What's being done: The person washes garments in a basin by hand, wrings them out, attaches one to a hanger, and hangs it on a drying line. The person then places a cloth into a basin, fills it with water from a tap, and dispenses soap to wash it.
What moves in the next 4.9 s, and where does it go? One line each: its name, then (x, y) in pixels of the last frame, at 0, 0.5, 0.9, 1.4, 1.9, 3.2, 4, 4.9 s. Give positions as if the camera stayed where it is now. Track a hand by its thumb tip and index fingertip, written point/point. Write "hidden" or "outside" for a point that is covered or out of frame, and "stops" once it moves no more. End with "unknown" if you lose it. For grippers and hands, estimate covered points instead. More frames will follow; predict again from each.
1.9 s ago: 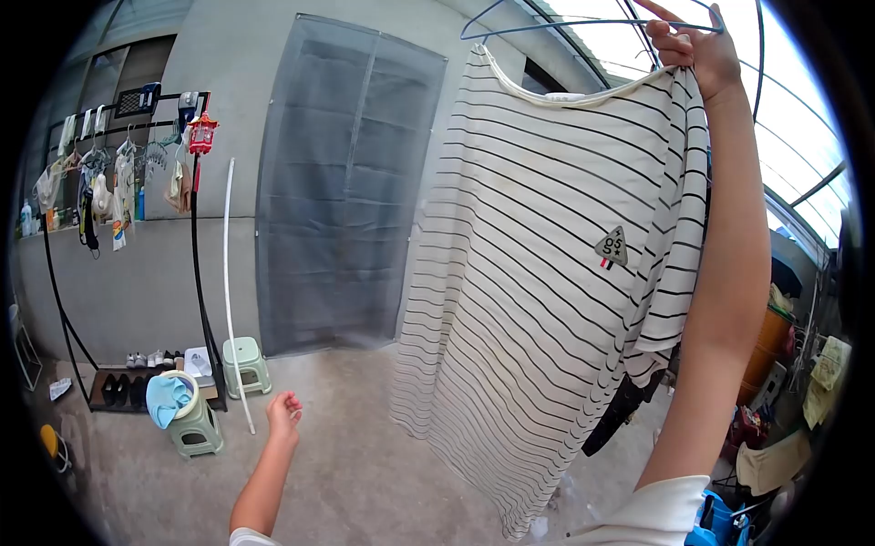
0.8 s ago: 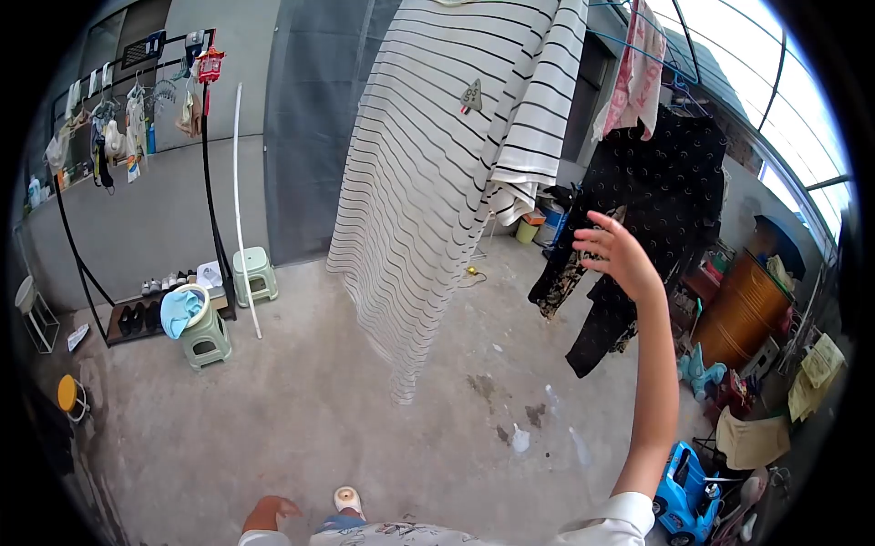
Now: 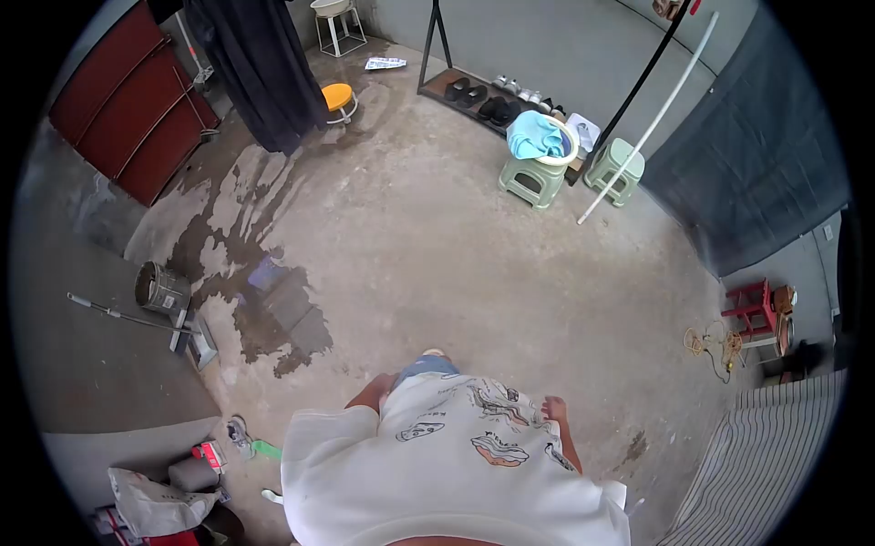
round white plastic basin: (331, 5) (331, 5) (331, 5) (331, 5) (331, 5) outside outside outside
left hand: (398, 370)/(390, 378) (375, 189)/(372, 199) (347, 199)/(353, 211) (360, 4)/(360, 9) (325, 56)/(328, 58) outside outside outside/(322, 1)
right hand: (546, 396)/(546, 396) (506, 246)/(505, 246) (461, 95)/(464, 101) (420, 36)/(421, 41) (386, 2)/(388, 4) (325, 0)/(324, 0) outside outside

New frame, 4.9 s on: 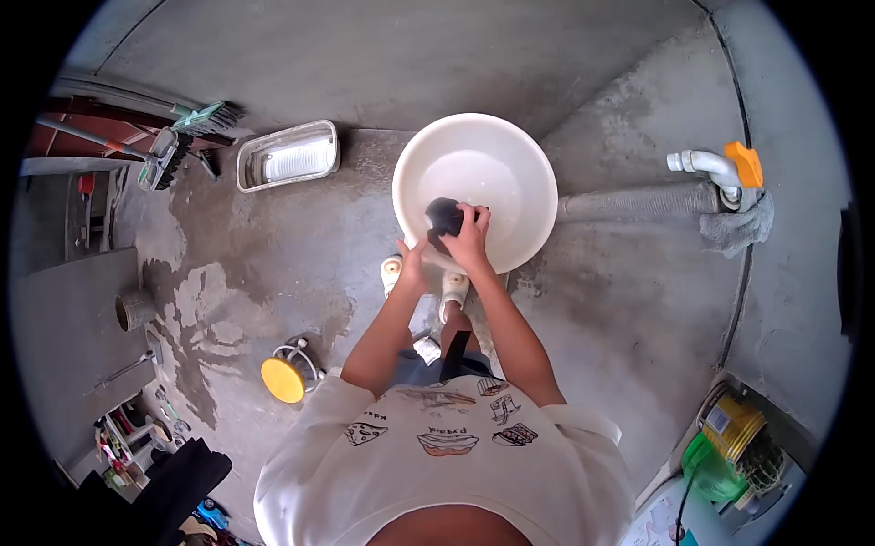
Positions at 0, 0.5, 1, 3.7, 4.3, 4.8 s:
small black garment: (444, 221) (469, 213) (467, 223) stops
left hand: (420, 236)/(398, 245) (461, 245)/(467, 215) (428, 285)/(437, 267) (409, 309)/(401, 309) (404, 296)/(398, 296) (391, 292)/(385, 292)
right hand: (447, 233)/(463, 204) (662, 238)/(707, 243) (738, 187)/(732, 152) (731, 154)/(734, 163) (733, 158)/(737, 170) (740, 126)/(741, 147)

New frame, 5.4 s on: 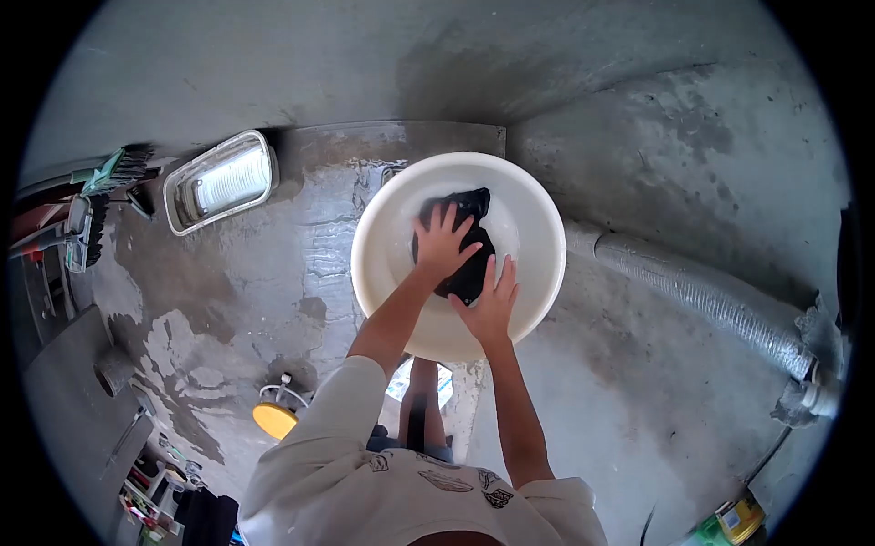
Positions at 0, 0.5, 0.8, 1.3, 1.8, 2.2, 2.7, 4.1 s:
small black garment: (458, 243) (467, 227) (468, 226) (461, 224) (457, 215) (478, 214) (465, 232) (453, 258)
left hand: (475, 246)/(468, 222) (462, 236)/(457, 226) (462, 241)/(454, 224) (461, 242)/(451, 220) (471, 235)/(461, 210) (472, 222)/(464, 220) (463, 221)/(453, 226) (462, 242)/(457, 242)
right hand: (460, 297)/(497, 261) (450, 259)/(467, 231) (448, 244)/(455, 223) (451, 243)/(460, 229) (448, 249)/(463, 214) (455, 235)/(464, 220) (456, 243)/(464, 234) (454, 261)/(463, 251)

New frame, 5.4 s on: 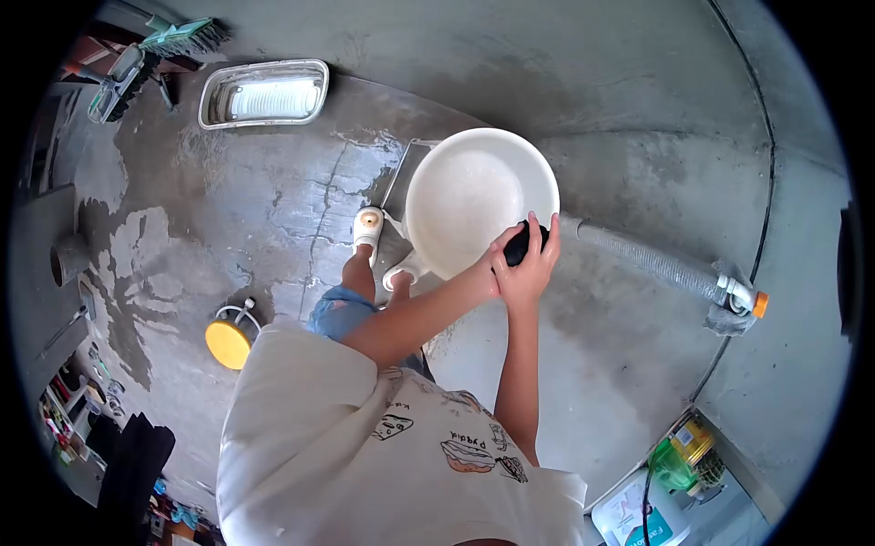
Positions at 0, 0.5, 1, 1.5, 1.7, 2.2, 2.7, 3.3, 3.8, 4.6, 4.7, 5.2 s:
small black garment: (522, 244) (548, 245) (498, 212) (234, 300) (199, 359) (135, 382) (80, 365) (84, 413) (76, 395) (125, 331) (126, 329) (91, 382)
left hand: (518, 225)/(537, 230) (544, 222)/(551, 238) (499, 255)/(506, 242) (202, 443)/(188, 446) (213, 456)/(202, 456) (174, 424)/(179, 419) (88, 405)/(89, 403) (67, 427)/(67, 427) (86, 437)/(87, 433) (117, 332)/(121, 334) (119, 330)/(122, 331) (90, 390)/(92, 391)
right hand: (504, 245)/(526, 232) (562, 230)/(558, 232) (540, 282)/(563, 263) (276, 365)/(272, 376) (179, 417)/(176, 427) (103, 448)/(102, 453) (54, 412)/(52, 413) (68, 413)/(68, 414) (71, 392)/(72, 392) (95, 349)/(96, 348) (95, 347)/(96, 346) (80, 352)/(81, 352)

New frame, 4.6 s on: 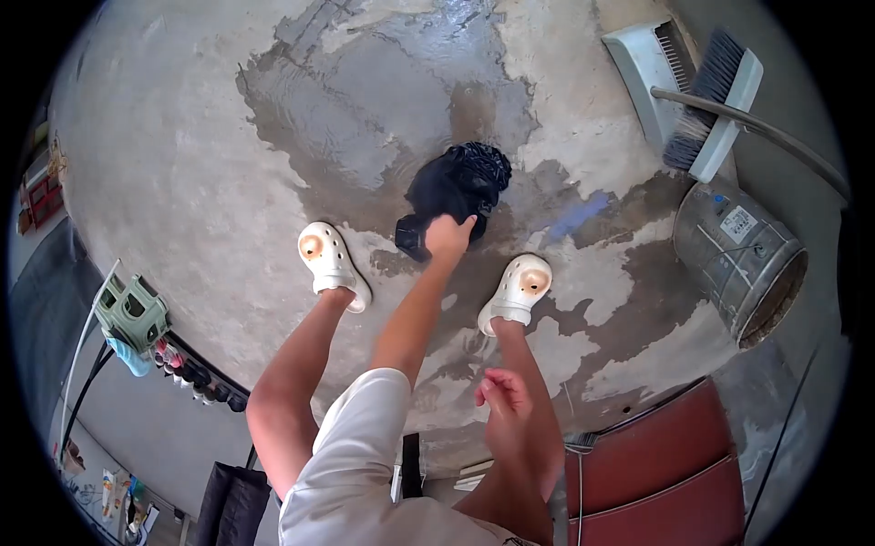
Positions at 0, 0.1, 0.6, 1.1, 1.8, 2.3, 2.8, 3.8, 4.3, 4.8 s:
small black garment: (451, 194) (453, 192) (351, 535) outside (446, 538) (453, 518) (423, 538) (399, 534) (402, 537) outside
round white plastic basin: (392, 527) (392, 527) (392, 527) (392, 527) (392, 527) (392, 528) (397, 545) (393, 536) (390, 525) (390, 525)
left hand: (467, 219)/(449, 229) (468, 216)/(454, 221) outside outside outside (449, 538)/(451, 537) outside outside outside outside
right hand: (480, 388)/(482, 376) (490, 379)/(492, 369) (517, 514)/(514, 510) (429, 528)/(434, 523) (341, 535)/(341, 532) (381, 530)/(380, 526) outside (375, 540)/(376, 539) outside outside

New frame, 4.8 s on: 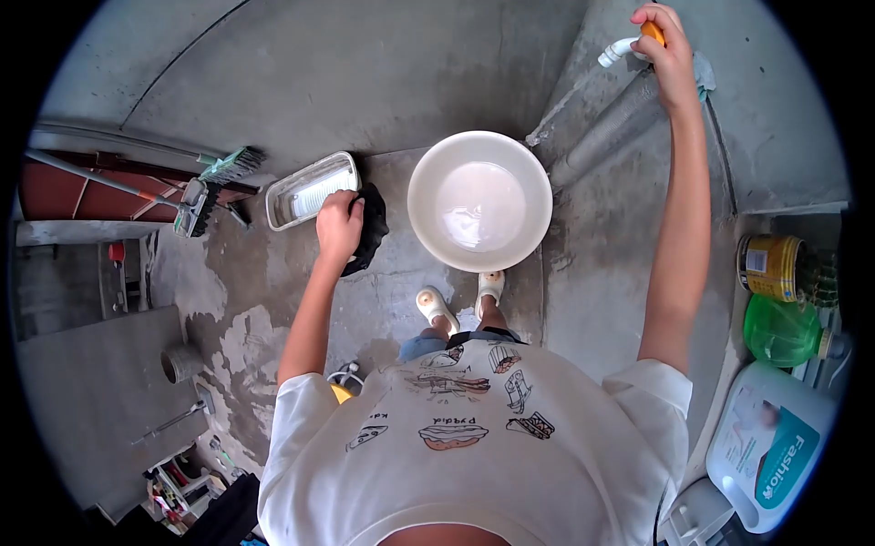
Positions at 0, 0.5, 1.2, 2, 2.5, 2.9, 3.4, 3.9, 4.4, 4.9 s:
small black garment: (366, 229) (492, 198) (490, 196) (485, 203) (505, 190) (496, 191) (501, 197) (485, 197) (471, 193) (481, 165)
left hand: (360, 202)/(357, 199) (471, 216)/(460, 206) (489, 229)/(490, 211) (495, 222)/(484, 193) (500, 191)/(489, 178) (496, 189)/(489, 184) (499, 208)/(495, 199) (515, 216)/(512, 188) (489, 219)/(483, 193) (480, 136)/(486, 149)
right hand: (641, 42)/(640, 27) (638, 42)/(639, 29) (640, 41)/(636, 24) (636, 44)/(644, 43) (616, 38)/(620, 34) (614, 37)/(618, 32) (617, 48)/(621, 50) (620, 56)/(623, 60) (631, 51)/(634, 56) (638, 36)/(644, 40)

